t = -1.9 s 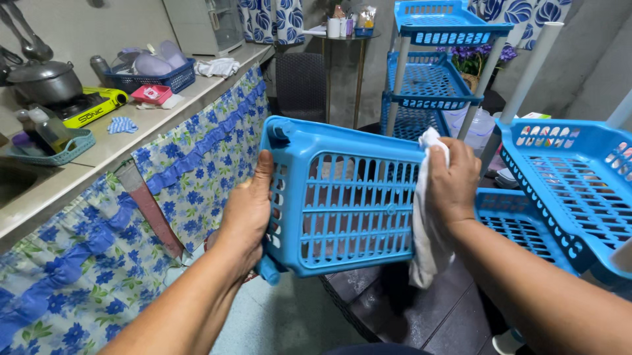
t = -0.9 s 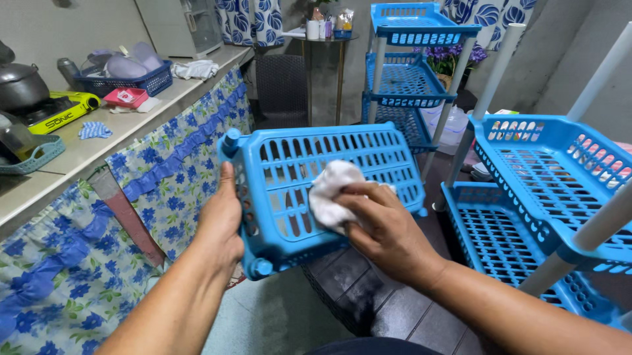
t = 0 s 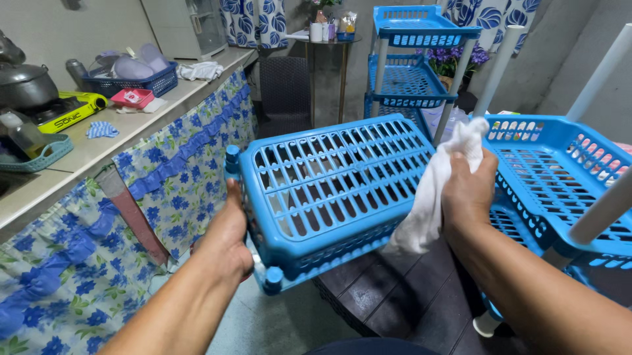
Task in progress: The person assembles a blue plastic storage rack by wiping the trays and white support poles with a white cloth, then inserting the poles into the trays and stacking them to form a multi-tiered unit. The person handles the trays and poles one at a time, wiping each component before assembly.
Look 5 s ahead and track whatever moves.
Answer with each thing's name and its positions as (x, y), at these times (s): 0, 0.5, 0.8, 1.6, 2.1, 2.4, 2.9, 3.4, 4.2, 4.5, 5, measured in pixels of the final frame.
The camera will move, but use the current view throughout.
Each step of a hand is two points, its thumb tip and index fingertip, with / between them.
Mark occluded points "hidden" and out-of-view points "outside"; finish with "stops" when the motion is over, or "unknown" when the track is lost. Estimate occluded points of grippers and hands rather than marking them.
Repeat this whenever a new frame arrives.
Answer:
blue plastic tray with white corner caps: (336, 192) (365, 156) (359, 177) (387, 135) (384, 55) (445, 52) (610, 33) outside outside outside outside
white wiping cloth: (434, 187) (340, 205) (461, 145) (407, 198) (454, 311) outside outside (630, 301) stops
left hand: (229, 176)/(269, 185) (297, 184)/(329, 189) (290, 195)/(324, 204) (289, 153)/(326, 152) (275, 14)/(307, 57) outside outside outside outside outside outside
right hand: (455, 152)/(467, 144) (366, 229)/(370, 191) (470, 142)/(483, 118) (425, 208)/(427, 184) (469, 319)/(461, 285) outside/(602, 340) outside outside outside outside outside

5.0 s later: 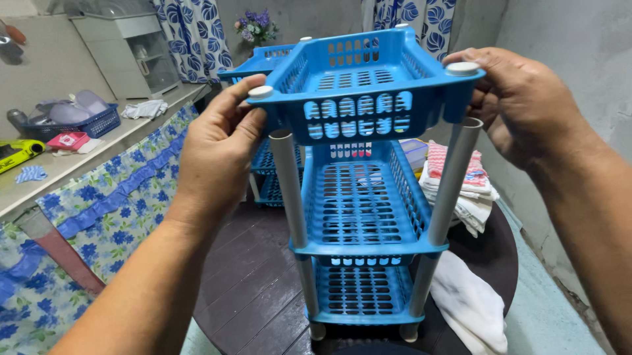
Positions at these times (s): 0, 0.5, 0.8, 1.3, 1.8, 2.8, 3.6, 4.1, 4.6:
blue plastic tray with white corner caps: (357, 84) (367, 84) (364, 101) (361, 102) (372, 96) (369, 114) (376, 100) (370, 104) (362, 93)
left hand: (264, 106)/(267, 79) (276, 105)/(278, 71) (283, 131)/(282, 95) (275, 133)/(271, 98) (288, 45)/(303, 52) (296, 60)/(303, 55) (309, 202)/(317, 209) (314, 212)/(325, 222) (285, 195)/(290, 208)
right hand: (476, 49)/(448, 70) (509, 46)/(470, 68) (495, 69)/(461, 93) (494, 68)/(452, 91) (424, 50)/(412, 58) (400, 42)/(395, 38) (428, 292)/(421, 278) (420, 290)/(415, 283) (433, 282)/(430, 273)

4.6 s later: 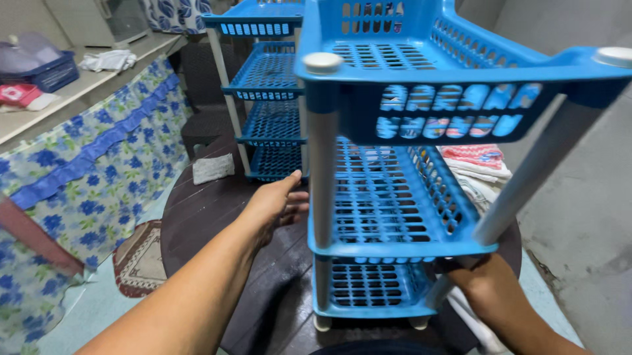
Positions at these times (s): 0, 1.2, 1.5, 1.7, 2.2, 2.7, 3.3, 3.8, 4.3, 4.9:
blue plastic tray with white corner caps: (415, 64) (376, 57) (370, 51) (371, 54) (378, 52) (388, 54) (393, 48) (377, 55) (401, 48) (399, 51)
white wiping cloth: (474, 320) (474, 320) (474, 320) (474, 320) (474, 320) (474, 320) (483, 297) (467, 237) (453, 242) (450, 247)
blue two-tray rack with white poles: (385, 222) (356, 202) (342, 187) (336, 185) (334, 184) (355, 190) (365, 190) (344, 184) (349, 187) (359, 187)
blue four-tier storage rack: (265, 94) (274, 77) (269, 80) (266, 80) (271, 79) (271, 82) stops
left hand: (293, 175)/(298, 188) (291, 107)/(291, 95) (290, 109)/(292, 96) (291, 110)/(292, 97) (296, 113)/(294, 97) (301, 120)/(290, 97) (337, 181)/(336, 165) (355, 235)/(360, 215) (327, 151)/(315, 127) (343, 175)/(335, 165)
right hand: (450, 272)/(445, 262) (492, 237)/(485, 238) (477, 219)/(470, 219) (475, 213)/(467, 213) (475, 212)/(465, 213) (476, 237)/(470, 231) (481, 279)/(482, 264) (488, 220)/(486, 194) (450, 213)/(470, 192) (442, 207)/(473, 191)

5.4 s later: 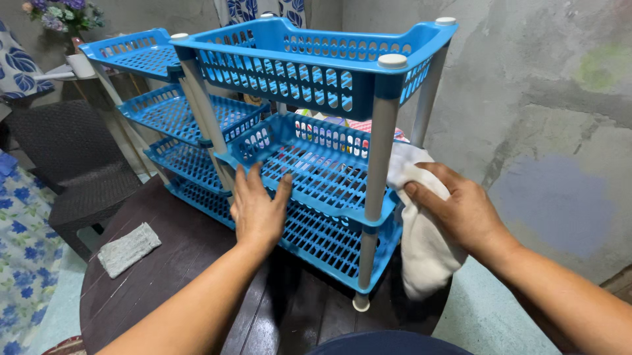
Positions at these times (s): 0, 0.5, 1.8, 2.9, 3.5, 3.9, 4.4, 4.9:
blue plastic tray with white corner caps: (308, 59) (306, 61) (322, 48) stops
white wiping cloth: (423, 222) (436, 223) (523, 222) (504, 149) (411, 153) (318, 136) (349, 168) (312, 80)
blue two-tray rack with white poles: (314, 192) (313, 195) (327, 186) stops
left hand: (291, 179)/(258, 164) (289, 189)/(255, 172) (455, 234)/(432, 205) (468, 128)/(451, 130) (404, 150)/(388, 146) (396, 145)/(386, 143) (384, 153)/(369, 158) (386, 144)/(376, 152)
right hand: (407, 192)/(411, 175) (425, 204)/(423, 185) (499, 176)/(495, 175) (483, 144)/(459, 144) (388, 148)/(365, 141) (285, 117)/(267, 118) (350, 149)/(330, 155) (305, 55)/(288, 59)

